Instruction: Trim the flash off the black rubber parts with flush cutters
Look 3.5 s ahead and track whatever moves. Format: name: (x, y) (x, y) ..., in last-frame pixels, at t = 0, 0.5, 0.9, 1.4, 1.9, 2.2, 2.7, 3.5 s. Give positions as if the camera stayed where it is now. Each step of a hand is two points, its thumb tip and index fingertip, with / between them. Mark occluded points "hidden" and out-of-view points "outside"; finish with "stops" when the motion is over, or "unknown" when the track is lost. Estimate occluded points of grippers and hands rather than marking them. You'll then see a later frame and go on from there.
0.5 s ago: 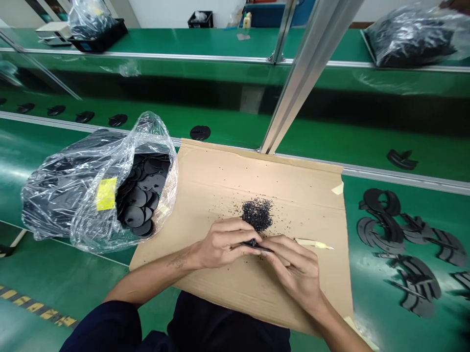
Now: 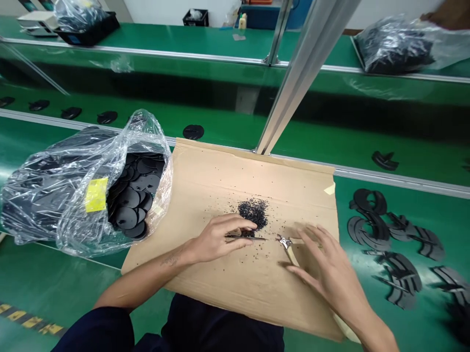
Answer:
flush cutters with pale yellow handles: (291, 250) (285, 248) (278, 251) (285, 249) (255, 260) (288, 249) (282, 250) (277, 249)
round black rubber part: (247, 237) (248, 239) (246, 242) (245, 240) (255, 241) (258, 243) (261, 246) (259, 247)
left hand: (253, 240)/(260, 228) (254, 243)/(262, 232) (253, 246)/(262, 236) (255, 247)/(261, 236) (247, 235)/(260, 231) (244, 233)/(263, 230) (249, 237)/(264, 233) (250, 240)/(263, 236)
right hand: (286, 257)/(289, 229) (286, 251)/(276, 232) (274, 254)/(271, 237) (275, 246)/(269, 235) (267, 250)/(255, 243) (287, 248)/(277, 233) (286, 244)/(277, 233) (288, 239)/(279, 236)

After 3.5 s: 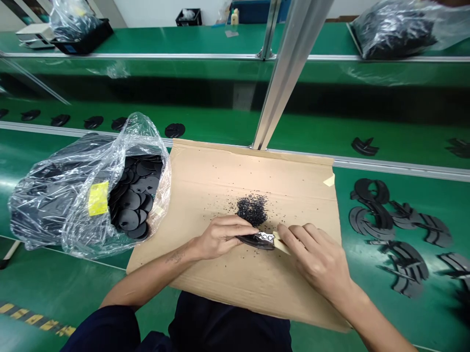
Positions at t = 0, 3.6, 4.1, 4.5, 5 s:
flush cutters with pale yellow handles: (276, 242) (309, 240) stops
round black rubber part: (256, 241) (208, 128) stops
curved black rubber part: (364, 147) (253, 246) (245, 211) (248, 212) (257, 223)
left hand: (249, 236)/(261, 230) (220, 209)/(220, 209) (254, 198)/(259, 189) (255, 203)/(256, 192) (252, 215)/(252, 204)
right hand: (287, 232)/(278, 230) (248, 216)/(244, 208) unknown

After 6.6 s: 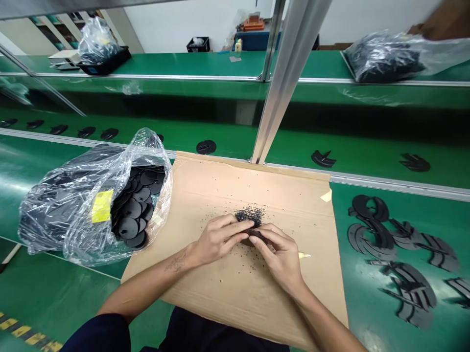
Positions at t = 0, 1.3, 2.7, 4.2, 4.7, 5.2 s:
flush cutters with pale yellow handles: (303, 255) (303, 255) hidden (267, 253) stops
curved black rubber part: (251, 235) (243, 243) (238, 269) (239, 241) (241, 246) (244, 245)
left hand: (246, 235)/(255, 221) (247, 244)/(252, 235) (250, 262)/(253, 262) (245, 247)/(249, 237) stops
right hand: (251, 233)/(246, 231) (253, 242)/(246, 239) (259, 264)/(250, 264) (265, 255)/(259, 237) (266, 253)/(261, 238) (256, 250)/(256, 237)

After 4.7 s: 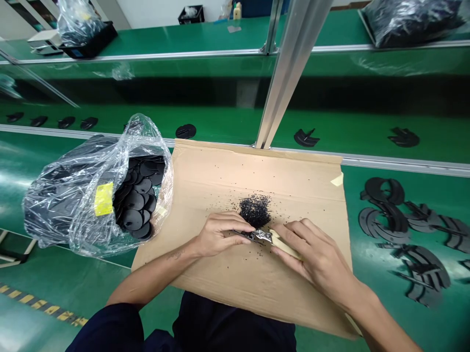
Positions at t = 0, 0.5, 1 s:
flush cutters with pale yellow handles: (277, 242) (281, 242) (268, 251)
right hand: (276, 242)/(271, 226) (265, 239)/(265, 226) (271, 241)/(259, 232)

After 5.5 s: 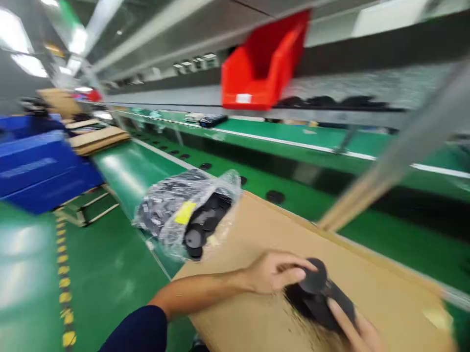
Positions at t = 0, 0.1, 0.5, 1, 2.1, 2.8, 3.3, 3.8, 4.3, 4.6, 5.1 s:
curved black rubber part: hidden (354, 343) outside outside outside outside outside outside (334, 349) outside outside
small black rubber disc: (313, 276) (333, 305) (323, 328) (325, 324) hidden hidden hidden hidden hidden hidden hidden
left hand: (317, 284)/(329, 283) (330, 306)/(331, 299) (325, 331)/(335, 320) (321, 315)/(316, 306) (335, 338)/(335, 326) outside outside outside (321, 350)/(335, 347) outside outside

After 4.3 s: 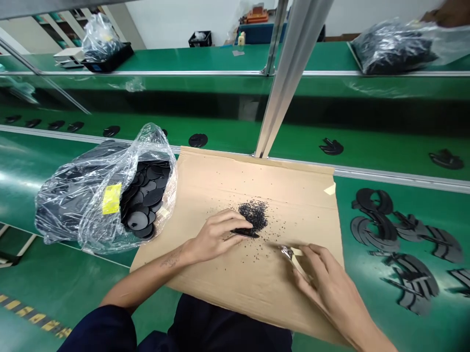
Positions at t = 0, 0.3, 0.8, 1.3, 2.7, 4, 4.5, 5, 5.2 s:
flush cutters with pale yellow handles: (295, 260) (281, 259) (278, 257) (258, 266) (282, 258) (273, 253) stops
curved black rubber part: (246, 233) (249, 243) (250, 246) (253, 246) (256, 249) (231, 144) (216, 133) stops
curved black rubber part: (331, 147) (331, 147) (331, 147) (331, 147) (331, 147) (331, 147) (309, 161) (274, 185) (254, 199)
small black rubber disc: hidden hidden hidden hidden hidden hidden hidden (157, 186) (193, 188)
left hand: (247, 234)/(254, 226) (252, 244)/(261, 236) (255, 252)/(259, 243) (245, 240)/(259, 237) (248, 248)/(257, 243) (234, 141)/(233, 138) (168, 174)/(173, 174) (158, 186)/(162, 185) (187, 191)/(196, 185)
right hand: (297, 265)/(293, 247) (279, 257)/(271, 238) (273, 254)/(268, 245) (268, 255)/(256, 250) (282, 251)/(271, 246) (307, 171)/(303, 175) unknown

